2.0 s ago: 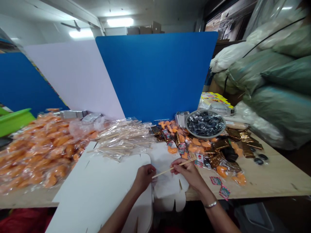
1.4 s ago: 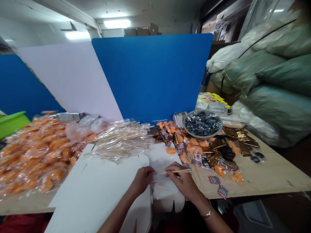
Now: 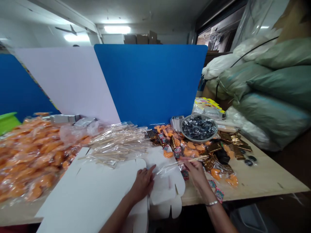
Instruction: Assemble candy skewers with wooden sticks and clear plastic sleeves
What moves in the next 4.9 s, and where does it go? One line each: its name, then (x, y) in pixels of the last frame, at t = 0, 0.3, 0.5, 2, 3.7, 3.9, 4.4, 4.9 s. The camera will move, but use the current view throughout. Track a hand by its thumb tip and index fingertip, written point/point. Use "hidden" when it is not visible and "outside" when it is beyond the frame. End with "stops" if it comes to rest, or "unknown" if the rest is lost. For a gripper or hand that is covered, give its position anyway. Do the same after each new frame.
wooden sticks: (190, 161) (193, 163) (179, 163) (149, 210) (107, 158) (109, 158) (104, 159) (104, 159)
clear plastic sleeve: (168, 168) (170, 168) (165, 173) (149, 210) (107, 158) (109, 158) (104, 159) (104, 159)
left hand: (150, 181)/(155, 166) (165, 182)/(163, 165) (163, 175)/(165, 178) (156, 178)/(157, 186) (128, 151)/(129, 151) (130, 148)/(129, 148) (129, 156)/(129, 150) (132, 172)/(132, 166)
right hand: (184, 159)/(182, 159) (182, 162)/(179, 160) (179, 159)/(184, 146) (154, 177)/(152, 179) (199, 176)/(198, 179) (195, 170)/(194, 172) (188, 164)/(191, 165) (193, 168)/(192, 167)

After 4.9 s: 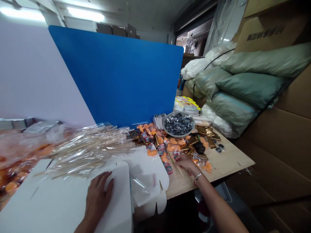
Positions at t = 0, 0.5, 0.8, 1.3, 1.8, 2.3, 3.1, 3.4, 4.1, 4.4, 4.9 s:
wooden sticks: (181, 169) (183, 180) (180, 174) (172, 164) (152, 176) (152, 175) (157, 163) (156, 165) (148, 174) (152, 178) (160, 161)
clear plastic sleeve: hidden (142, 179) (138, 182) (146, 180) (139, 185) (135, 186) (139, 187) (141, 183) (139, 184) (139, 182) (143, 177)
left hand: (112, 180)/(111, 173) (116, 181)/(117, 175) (132, 182)/(134, 183) (140, 179)/(142, 183) (139, 179)/(137, 185) (137, 182)/(136, 177) (140, 180)/(139, 183) (140, 180)/(142, 180) (139, 181)/(140, 171) (139, 179)/(140, 168) (133, 189)/(141, 170)
right hand: (176, 164)/(175, 163) (180, 173)/(182, 174) (179, 175)/(179, 177) (168, 176)/(168, 180) (149, 183)/(147, 182) (151, 182)/(150, 184) (151, 168)/(150, 170) (149, 171)/(148, 173) (144, 178)/(141, 179) (141, 178)/(139, 181) (151, 167)/(150, 168)

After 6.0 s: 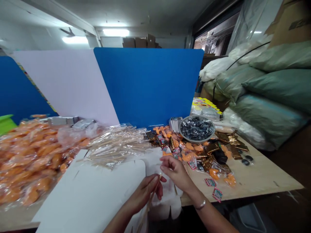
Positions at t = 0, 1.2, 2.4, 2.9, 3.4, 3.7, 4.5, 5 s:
wooden sticks: (150, 202) (148, 212) (95, 176) (95, 167) stops
clear plastic sleeve: (150, 202) (148, 212) (95, 176) (95, 168) stops
wooden sticks: hidden hidden hidden hidden (192, 176) (201, 199) (184, 177) (200, 161)
clear plastic sleeve: hidden hidden hidden hidden (165, 185) (172, 186) (173, 176) (171, 179)
left hand: (160, 175)/(166, 182) (155, 177)/(157, 179) (123, 158)/(123, 158) (120, 154)/(120, 151) (154, 185)/(161, 174) (171, 181)/(172, 185) (174, 167)/(174, 170) (172, 166)/(172, 172)
right hand: (162, 168)/(162, 159) (168, 158)/(167, 158) (200, 175)/(198, 177) (189, 167)/(189, 166) (189, 165)/(189, 162) (192, 182)/(197, 188) (182, 177)/(186, 183) (196, 163)/(196, 168)

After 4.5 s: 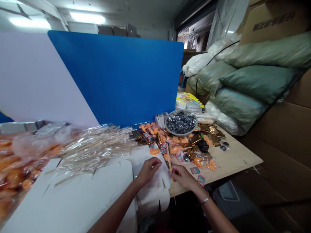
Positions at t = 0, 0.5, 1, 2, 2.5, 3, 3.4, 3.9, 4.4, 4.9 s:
wooden sticks: (171, 172) (185, 154) (183, 150) (156, 169) (148, 164) (157, 173) (144, 192) (134, 205) (131, 216) (140, 214)
clear plastic sleeve: (159, 173) (158, 176) (155, 176) (154, 176) (146, 174) (157, 175) (144, 192) (134, 205) (131, 216) (140, 213)
left hand: (160, 164)/(161, 167) (158, 163)/(159, 169) (156, 164)/(159, 168) (153, 162)/(154, 169) (145, 169)/(147, 159) (158, 178)/(150, 156) (145, 165)/(150, 169) (143, 165)/(146, 162) (146, 171)/(150, 170) (152, 174)/(155, 171)
right hand: (168, 173)/(173, 177) (181, 157)/(181, 161) (178, 152)/(177, 154) (158, 170)/(157, 153) (146, 162)/(146, 164) (152, 153)/(154, 155) (146, 161)/(146, 164) (145, 162)/(140, 163) (147, 166)/(144, 170) (151, 164)/(153, 167)

